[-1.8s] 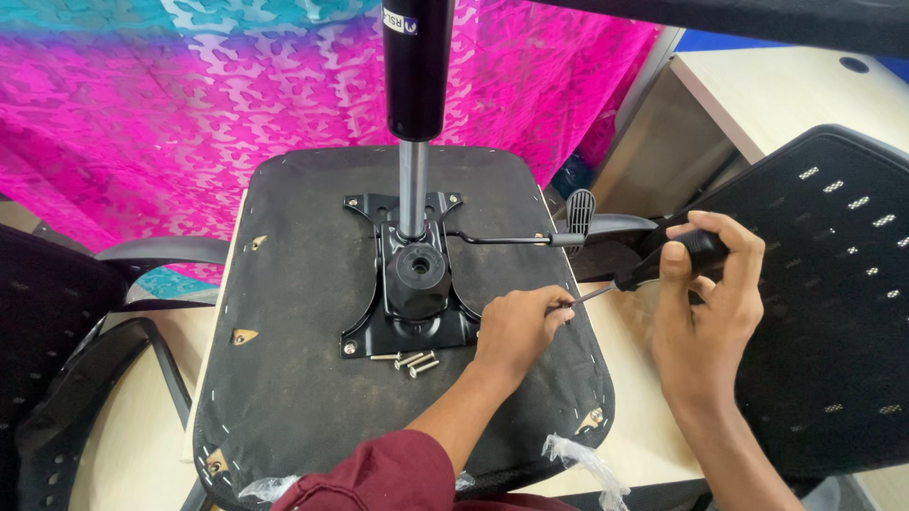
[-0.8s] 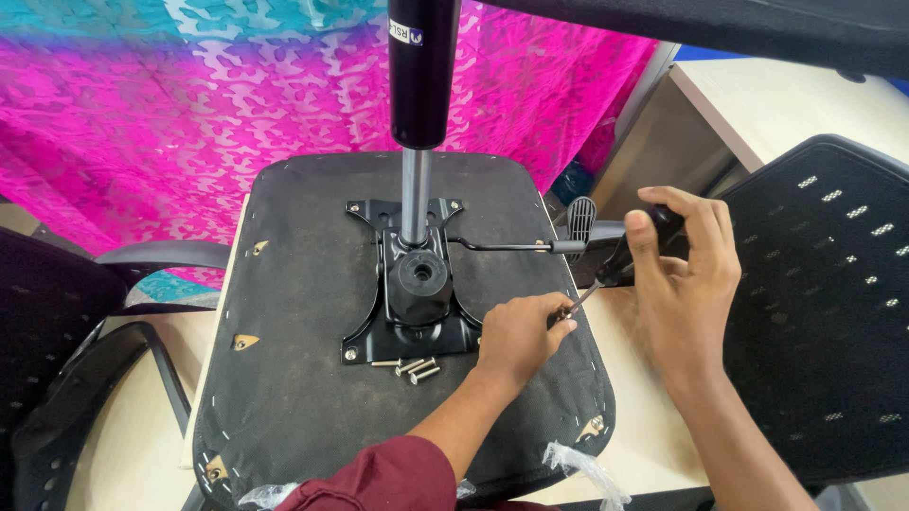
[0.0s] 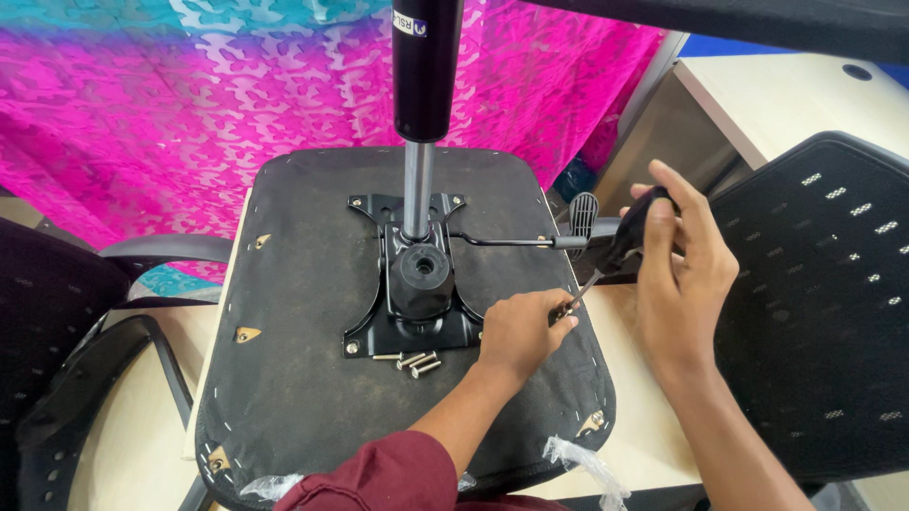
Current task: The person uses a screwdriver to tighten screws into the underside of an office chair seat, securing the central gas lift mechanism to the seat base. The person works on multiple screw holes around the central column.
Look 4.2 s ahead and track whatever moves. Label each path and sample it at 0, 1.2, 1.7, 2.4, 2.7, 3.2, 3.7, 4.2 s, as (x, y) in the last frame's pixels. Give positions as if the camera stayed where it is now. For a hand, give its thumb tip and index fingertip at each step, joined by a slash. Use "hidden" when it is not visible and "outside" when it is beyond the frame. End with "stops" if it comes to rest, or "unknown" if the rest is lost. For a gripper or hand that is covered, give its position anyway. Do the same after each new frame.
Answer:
right hand: (655, 211)/(652, 179) (662, 201)/(666, 163) (631, 204)/(646, 180) (662, 201)/(651, 169) (652, 191)/(645, 161) (628, 197)/(641, 176) (650, 203)/(649, 164) (625, 204)/(640, 185)

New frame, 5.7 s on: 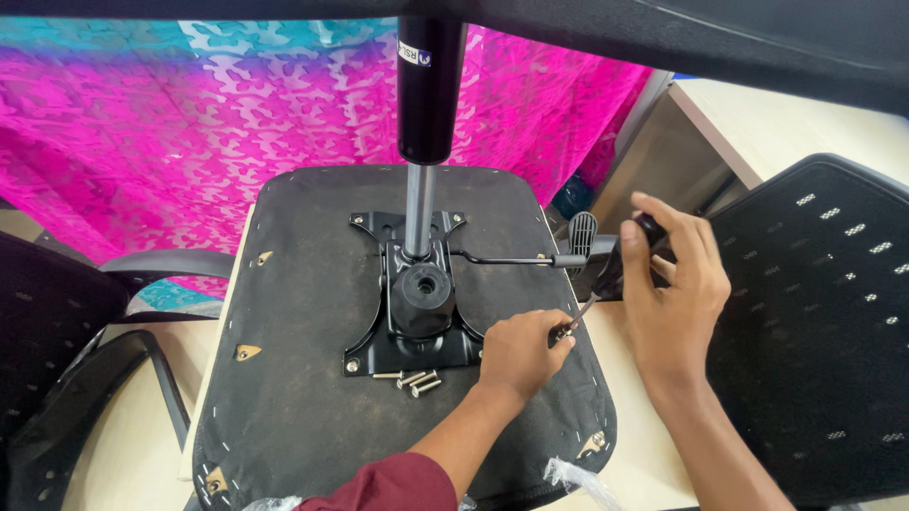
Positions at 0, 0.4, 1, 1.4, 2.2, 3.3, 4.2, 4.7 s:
left hand: (572, 339)/(568, 324) (573, 338)/(568, 322) (573, 340)/(569, 324) (572, 339)/(569, 324) (571, 340)/(569, 323) (572, 340)/(568, 323) (625, 289)/(609, 257) (623, 291)/(606, 265)

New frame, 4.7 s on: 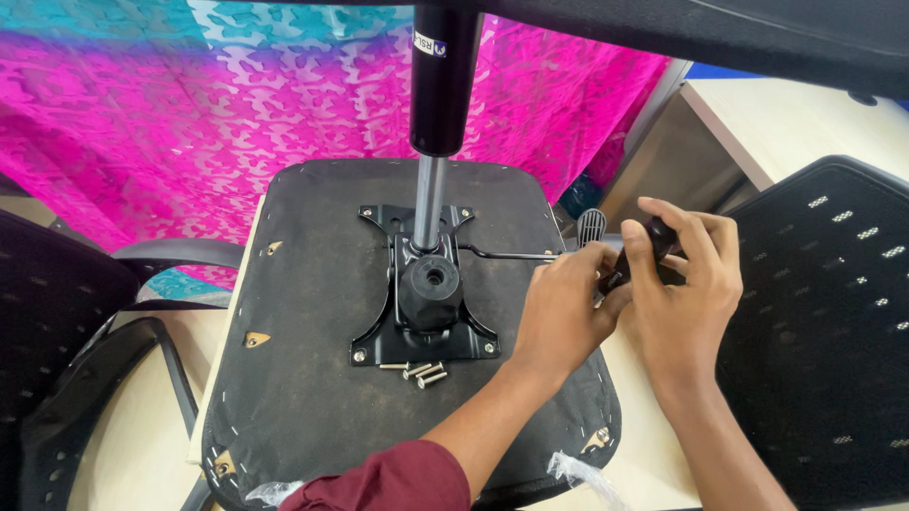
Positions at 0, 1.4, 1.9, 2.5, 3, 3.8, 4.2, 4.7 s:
left hand: (632, 286)/(615, 261) (627, 291)/(614, 252) (631, 281)/(614, 237) (623, 289)/(612, 253) (627, 283)/(608, 226) (622, 283)/(609, 226) (625, 284)/(615, 238) (626, 287)/(615, 235)
right hand: (632, 227)/(645, 201) (627, 222)/(637, 206) (647, 231)/(641, 198) (619, 235)/(629, 211) (638, 238)/(637, 202) (618, 237)/(624, 205) (623, 239)/(633, 213) (650, 240)/(645, 206)

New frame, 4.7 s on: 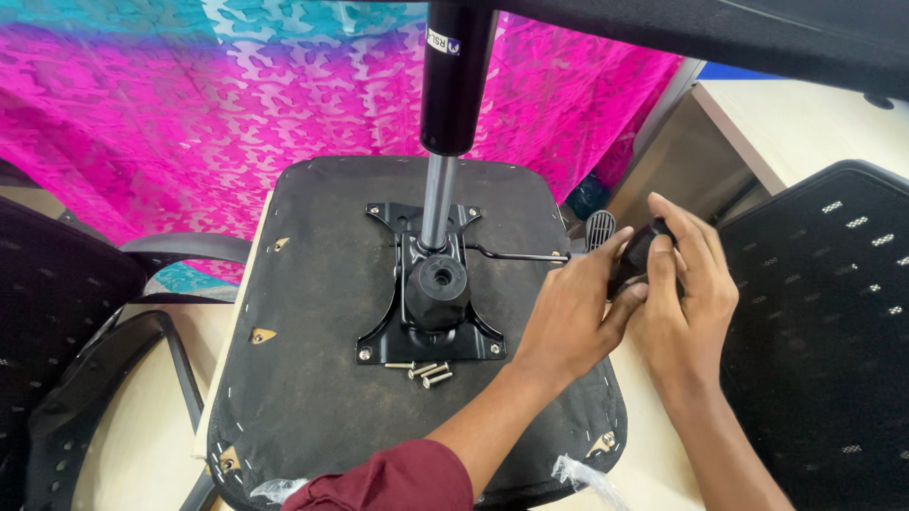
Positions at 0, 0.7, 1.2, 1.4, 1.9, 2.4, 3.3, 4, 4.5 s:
left hand: (635, 290)/(624, 237) (641, 309)/(610, 262) (633, 295)/(622, 248) (632, 292)/(618, 262) (634, 292)/(615, 245) (632, 296)/(618, 264) (628, 293)/(618, 258) (634, 289)/(620, 261) (630, 302)/(615, 255)
right hand: (660, 242)/(656, 208) (657, 242)/(649, 209) (631, 238)/(637, 210) (647, 242)/(645, 209) (636, 235)/(642, 207) (639, 235)/(643, 214) (651, 242)/(648, 208) (651, 239)/(650, 205) (635, 235)/(638, 210)

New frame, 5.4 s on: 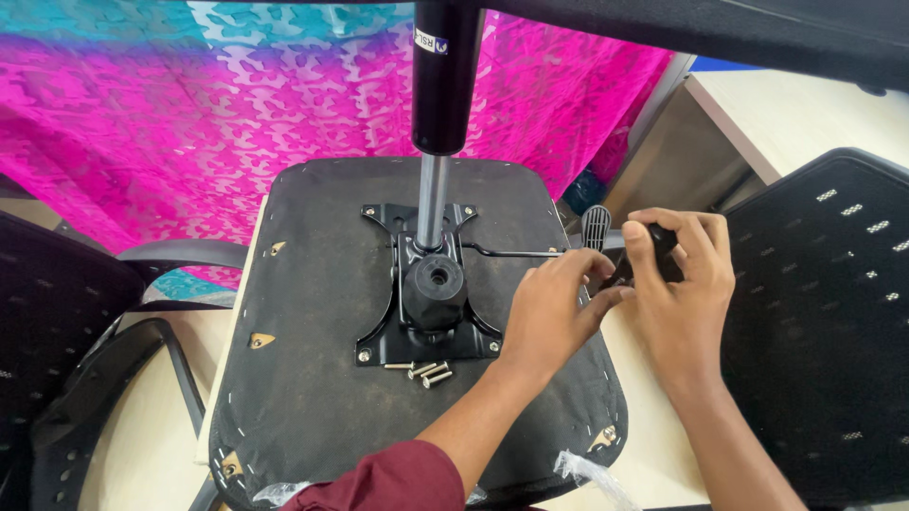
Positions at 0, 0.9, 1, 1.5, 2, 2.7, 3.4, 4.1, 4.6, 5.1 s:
black-handled screwdriver: (622, 270) (613, 260) (612, 263) (619, 268) (618, 268) (628, 278) (627, 285) (616, 279) (523, 282) (433, 345)
left hand: (626, 293)/(603, 272) (618, 283)/(604, 255) (622, 292)/(602, 256) (620, 300)/(599, 266) (620, 295)/(605, 268) (595, 255)/(588, 244) (624, 312)/(612, 275) (620, 299)/(614, 271) (525, 302)/(527, 261) (441, 358)/(443, 322)
right hand: (632, 226)/(635, 217) (635, 229)/(637, 191) (620, 228)/(629, 195) (622, 229)/(635, 211) (623, 229)/(632, 209) (635, 242)/(670, 228) (631, 241)/(674, 244) (627, 244)/(657, 240) (532, 305)/(538, 291) (450, 383)/(452, 369)

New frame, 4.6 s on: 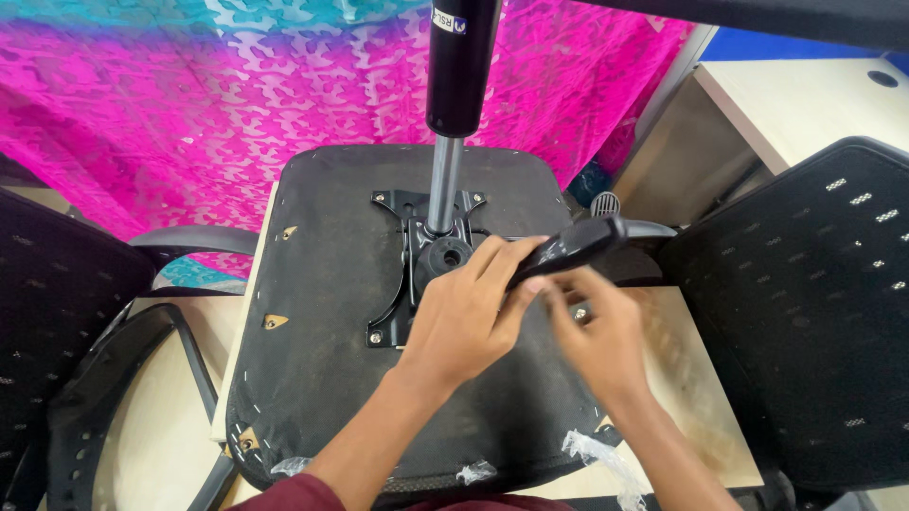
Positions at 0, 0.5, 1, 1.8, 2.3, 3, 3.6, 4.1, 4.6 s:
black-handled screwdriver: (537, 263) (446, 327) stops
silver screw: hidden hidden hidden (570, 201) (566, 227) (563, 234) hidden hidden hidden
left hand: (538, 283)/(541, 242) (454, 340)/(456, 303) (454, 339)/(451, 304) (458, 344)/(455, 306) stops
right hand: (544, 289)/(550, 275) (461, 367)/(462, 353) (490, 333)/(487, 319) (567, 209)/(569, 196) (571, 230)/(569, 221) (571, 236)/(572, 228) (557, 243)/(573, 230) (552, 243)/(578, 229) (551, 242)/(582, 228)

